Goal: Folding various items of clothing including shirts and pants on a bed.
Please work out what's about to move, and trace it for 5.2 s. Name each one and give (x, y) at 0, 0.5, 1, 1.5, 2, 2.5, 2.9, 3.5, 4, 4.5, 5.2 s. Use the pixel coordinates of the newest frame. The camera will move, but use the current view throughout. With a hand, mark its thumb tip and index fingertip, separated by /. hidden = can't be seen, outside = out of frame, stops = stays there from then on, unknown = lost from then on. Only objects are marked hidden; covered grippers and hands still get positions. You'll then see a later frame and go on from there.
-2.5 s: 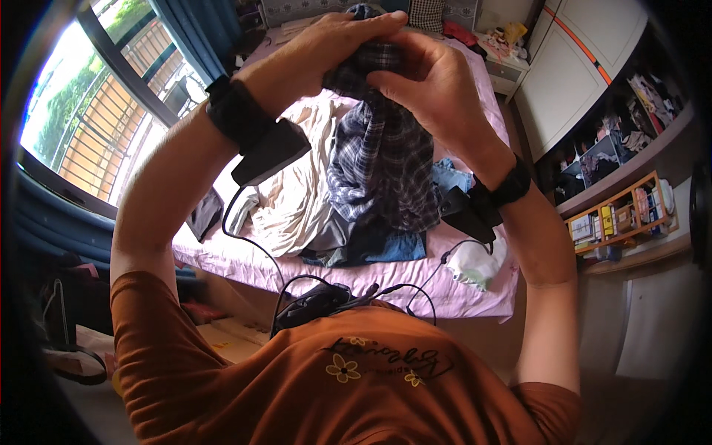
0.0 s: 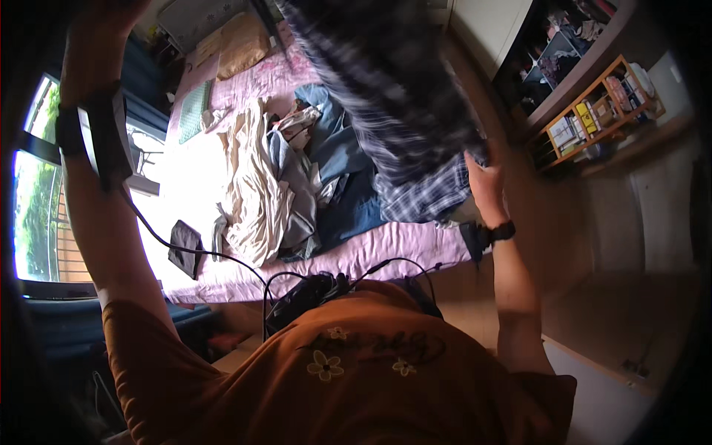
navy plaid drawstring pants: (395, 100) (468, 85) (439, 77) (285, 77) (321, 210) (328, 215) (332, 211) (328, 209) (329, 209) (324, 212) (304, 216)
right hand: (465, 155)/(471, 144) (511, 124)/(514, 115) (518, 101)/(519, 98) (484, 145)/(483, 140) (366, 240)/(360, 235) (446, 193)/(455, 201) (454, 208)/(460, 212) (433, 166)/(438, 163) (436, 197)/(436, 193) (421, 168)/(418, 163) (430, 179)/(433, 180)

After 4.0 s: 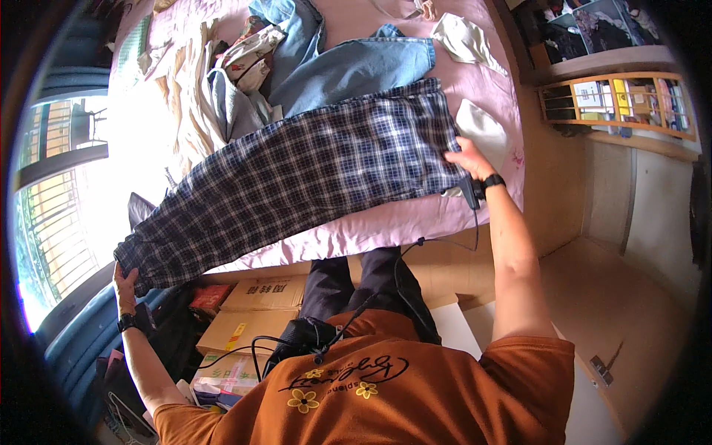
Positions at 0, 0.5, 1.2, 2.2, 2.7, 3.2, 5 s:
navy plaid drawstring pants: (300, 175) (294, 178) (268, 187) (323, 190) (328, 189) (323, 188) (364, 180)
left hand: (135, 269)/(129, 254) (131, 268)/(125, 253) (144, 271)/(131, 256) (224, 223)/(217, 204) (228, 222)/(219, 204) (227, 225)/(221, 207) (390, 229)/(397, 199)
right hand: (444, 154)/(442, 146) (425, 110)/(422, 102) (436, 124)/(439, 125) (442, 149)/(452, 153) (391, 184)/(392, 185) (399, 113)/(412, 119) (412, 187)/(415, 184)

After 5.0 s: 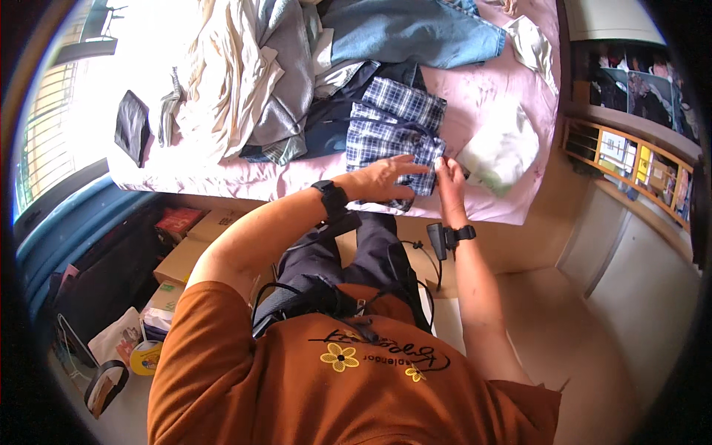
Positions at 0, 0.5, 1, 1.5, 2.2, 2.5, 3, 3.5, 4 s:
navy plaid drawstring pants: (394, 136) (391, 137) (393, 143) (387, 145) (391, 143) (391, 144) (389, 143) (383, 148) (382, 146)
left hand: (410, 194)/(426, 166) (390, 182)/(377, 158) (369, 170)/(366, 160) (352, 165)/(352, 163) (363, 166)/(365, 163) (352, 153)/(353, 153) (354, 159)/(356, 157) (321, 145)/(326, 143) (322, 148)/(329, 146)
right hand: (439, 160)/(440, 158) (390, 132)/(393, 132) (433, 113)/(426, 119) (404, 161)/(407, 146) (389, 152)/(389, 147) (390, 173)/(378, 174) (395, 169)/(402, 162) (445, 166)/(444, 153) (486, 150)/(473, 151)

